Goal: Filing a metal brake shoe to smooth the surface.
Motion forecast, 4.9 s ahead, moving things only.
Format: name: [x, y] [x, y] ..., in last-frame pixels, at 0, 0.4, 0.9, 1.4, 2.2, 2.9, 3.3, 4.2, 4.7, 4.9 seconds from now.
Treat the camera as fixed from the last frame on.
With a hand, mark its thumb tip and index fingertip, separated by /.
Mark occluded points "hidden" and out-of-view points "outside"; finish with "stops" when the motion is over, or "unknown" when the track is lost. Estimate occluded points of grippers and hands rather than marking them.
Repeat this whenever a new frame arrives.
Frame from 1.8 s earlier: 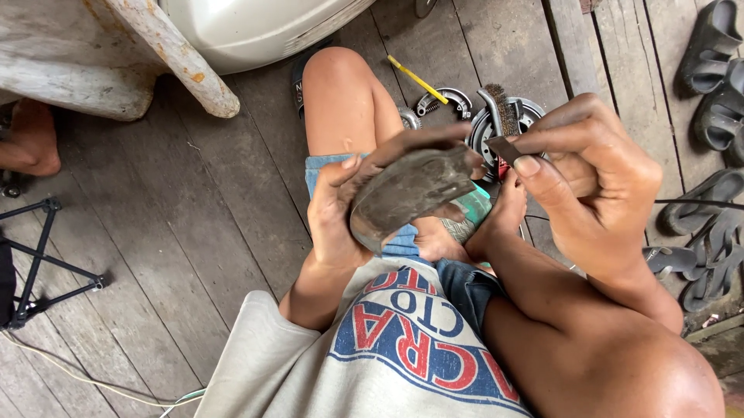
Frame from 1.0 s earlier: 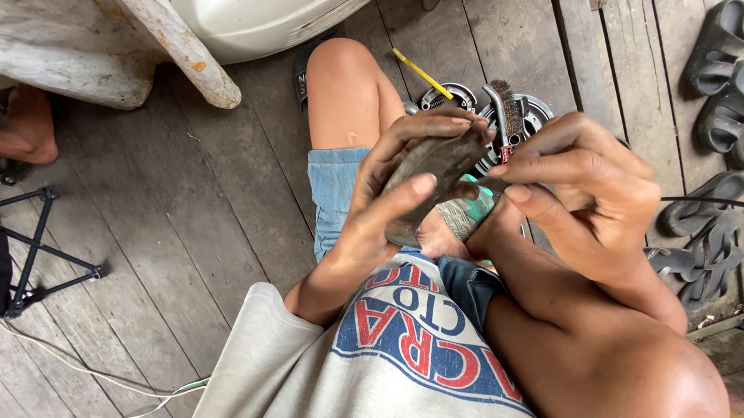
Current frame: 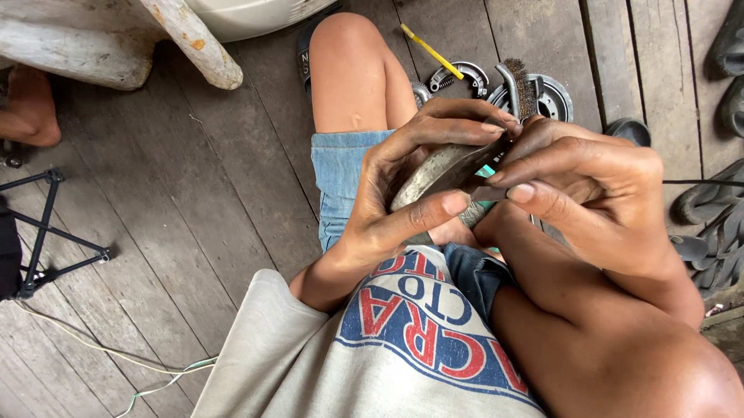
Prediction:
curved metal brake shoe: [444, 174] [446, 175] [447, 173] [450, 171] [441, 162] [421, 153] [411, 167] [409, 162] [405, 153] [403, 152]
small flat metal blade: [488, 194] [489, 199] [494, 199] [495, 201] [487, 193] [480, 175] [483, 145] [464, 191] [442, 193] [440, 191]
left hand: [463, 202]/[492, 141] [469, 207]/[494, 140] [472, 205]/[494, 137] [475, 202]/[499, 135] [464, 193]/[485, 120] [411, 143]/[436, 84] [366, 169]/[442, 109] [375, 146]/[433, 99] [361, 137]/[422, 87] [359, 135]/[419, 85]
right hand: [514, 194]/[503, 185] [507, 196]/[507, 188] [515, 186]/[511, 194] [503, 187]/[516, 195] [516, 172]/[507, 186] [495, 169]/[494, 171] [501, 150]/[518, 134] [459, 187]/[470, 203] [450, 198]/[461, 198] [451, 186]/[471, 204]

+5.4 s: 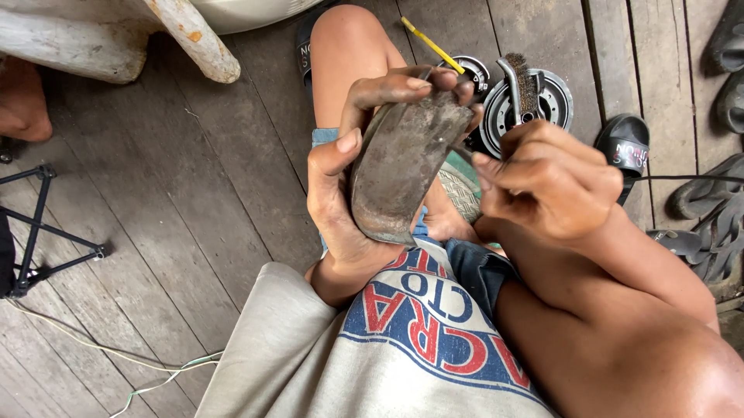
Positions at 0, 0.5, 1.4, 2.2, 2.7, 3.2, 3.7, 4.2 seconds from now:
small flat metal blade: [463, 153] [464, 149] [453, 177] [443, 186] [441, 191] [428, 211] [430, 220] [429, 221]
left hand: [356, 144]/[420, 95] [348, 136]/[422, 93] [349, 133]/[427, 84] [351, 131]/[428, 85] [351, 129]/[427, 84] [352, 129]/[424, 75] [353, 133]/[431, 85] [364, 152]/[446, 106]
right hand: [476, 164]/[491, 179] [477, 167]/[489, 176] [470, 183]/[487, 195] [460, 208]/[472, 198] [464, 203]/[475, 200] [453, 211]/[456, 213] [457, 230]/[459, 232] [457, 234]/[459, 230]

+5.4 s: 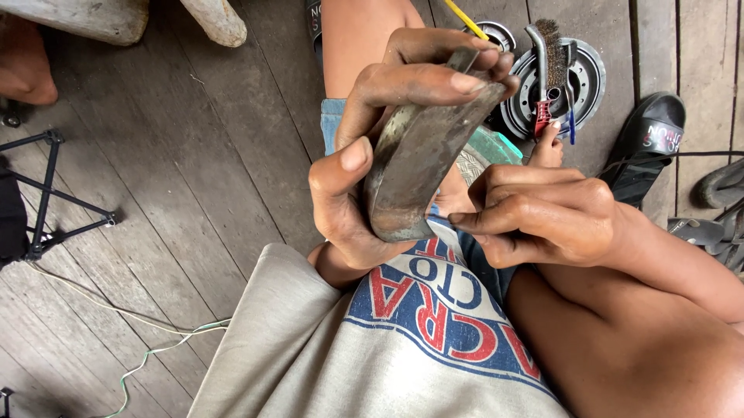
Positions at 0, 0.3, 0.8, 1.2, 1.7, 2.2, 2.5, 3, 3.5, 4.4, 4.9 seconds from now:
curved metal brake shoe: [423, 150] [428, 153] [451, 148] [462, 142] [458, 143] [469, 150] [470, 151] [477, 171] [464, 172] [472, 166] [468, 167]
small flat metal blade: [438, 217] [438, 222] [439, 220] [437, 218] [434, 206] [440, 219] [442, 218] [443, 231] [440, 220] [446, 231] [441, 237]
left hand: [373, 150]/[469, 89] [340, 151]/[472, 99] [315, 142]/[475, 93] [324, 131]/[485, 84] [316, 140]/[468, 89] [333, 134]/[492, 97] [333, 137]/[497, 104] [351, 167]/[505, 121] [330, 153]/[487, 126] [332, 154]/[489, 123] [310, 153]/[479, 124]
right hand: [471, 232]/[472, 228] [475, 244]/[480, 234] [471, 239]/[475, 228] [468, 235]/[475, 224] [462, 221]/[466, 212] [473, 239]/[475, 226] [476, 241]/[476, 226] [477, 238]/[477, 240] [470, 229]/[470, 226] [470, 233]/[483, 237] [469, 238]/[486, 242]

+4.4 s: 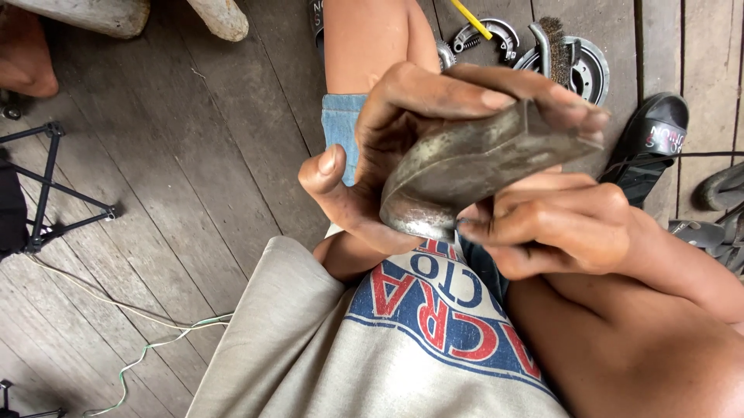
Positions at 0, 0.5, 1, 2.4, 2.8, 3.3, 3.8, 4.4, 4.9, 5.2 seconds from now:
curved metal brake shoe: [477, 163] [473, 164] [474, 173] [485, 152] [493, 146] [496, 151] [494, 139] [502, 147] [491, 137] [487, 131]
small flat metal blade: [449, 230] [443, 235] [446, 228] [454, 205] [461, 204] [462, 197] [464, 197] [462, 194] [466, 186] [472, 188]
left hand: [335, 151]/[495, 119] [314, 150]/[484, 120] [320, 174]/[496, 126] [338, 131]/[502, 105] [308, 149]/[514, 104] [335, 161]/[520, 111] [327, 135]/[520, 110] [341, 132]/[520, 103] [324, 137]/[513, 99] [329, 131]/[514, 90]
right hand: [473, 232]/[486, 235] [472, 237]/[490, 241] [475, 234]/[486, 238] [477, 218]/[490, 224] [483, 223]/[491, 225] [480, 216]/[496, 221] [485, 216]/[488, 208] [485, 213]/[493, 212] [487, 211]/[494, 208] [490, 211]/[503, 213]

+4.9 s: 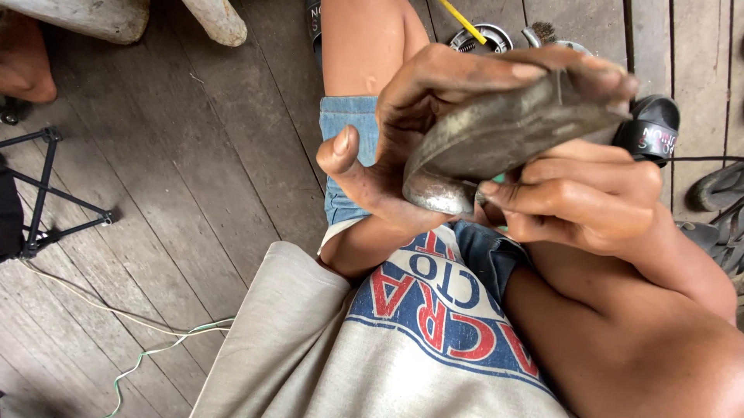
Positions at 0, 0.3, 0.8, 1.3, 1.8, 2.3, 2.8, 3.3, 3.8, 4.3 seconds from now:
small flat metal blade: [468, 183] [474, 185] [481, 192] [477, 196] [570, 118] [537, 133] [481, 161] [502, 140] [498, 152] [476, 171]
left hand: [328, 133]/[521, 90] [333, 126]/[521, 82] [311, 155]/[506, 96] [377, 123]/[529, 59] [394, 138]/[508, 55] [399, 126]/[520, 72] [413, 126]/[514, 69] [456, 130]/[525, 68] [465, 131]/[536, 74] [468, 123]/[536, 70]
right hand: [489, 209]/[497, 205] [492, 208]/[505, 209] [504, 217]/[515, 212] [498, 220]/[506, 206] [592, 125]/[599, 132] [541, 143]/[564, 158] [508, 158]/[513, 171] [510, 157]/[522, 165] [501, 170]/[514, 166] [485, 194]/[497, 195]

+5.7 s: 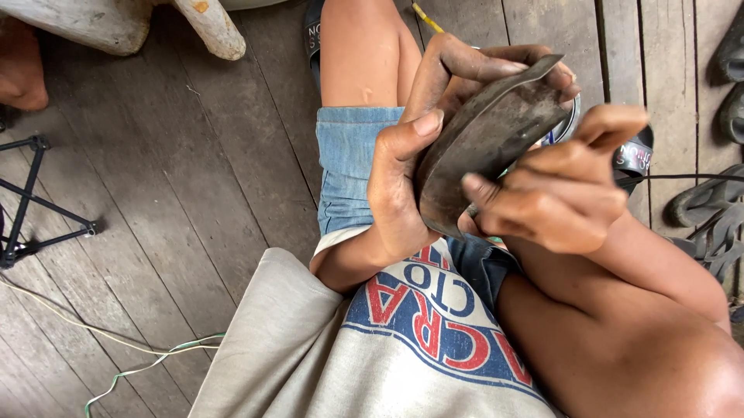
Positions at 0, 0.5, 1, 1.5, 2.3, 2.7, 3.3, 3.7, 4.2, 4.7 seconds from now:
curved metal brake shoe: [481, 139] [484, 138] [486, 136] [480, 139] [459, 133] [460, 129] [455, 128] [456, 126] [453, 121] [448, 121]
small flat metal blade: [453, 179] [448, 181] [484, 145] [481, 142] [488, 146] [463, 167] [475, 162] [478, 162] [492, 145] [486, 158]
left hand: [434, 123]/[510, 78] [438, 118]/[512, 77] [441, 120]/[514, 77] [435, 126]/[511, 80] [398, 116]/[471, 69] [394, 110]/[469, 67] [393, 112]/[466, 72] [392, 114]/[466, 67] [387, 112]/[461, 64] [381, 111]/[454, 64]
right hand: [449, 211]/[462, 190] [456, 196]/[473, 194] [500, 154]/[507, 166] [492, 158]/[494, 163] [489, 164]/[502, 185] [493, 170]/[503, 188] [487, 168]/[498, 170] [485, 175]/[496, 174] [505, 158]/[513, 183] [500, 171]/[506, 189]

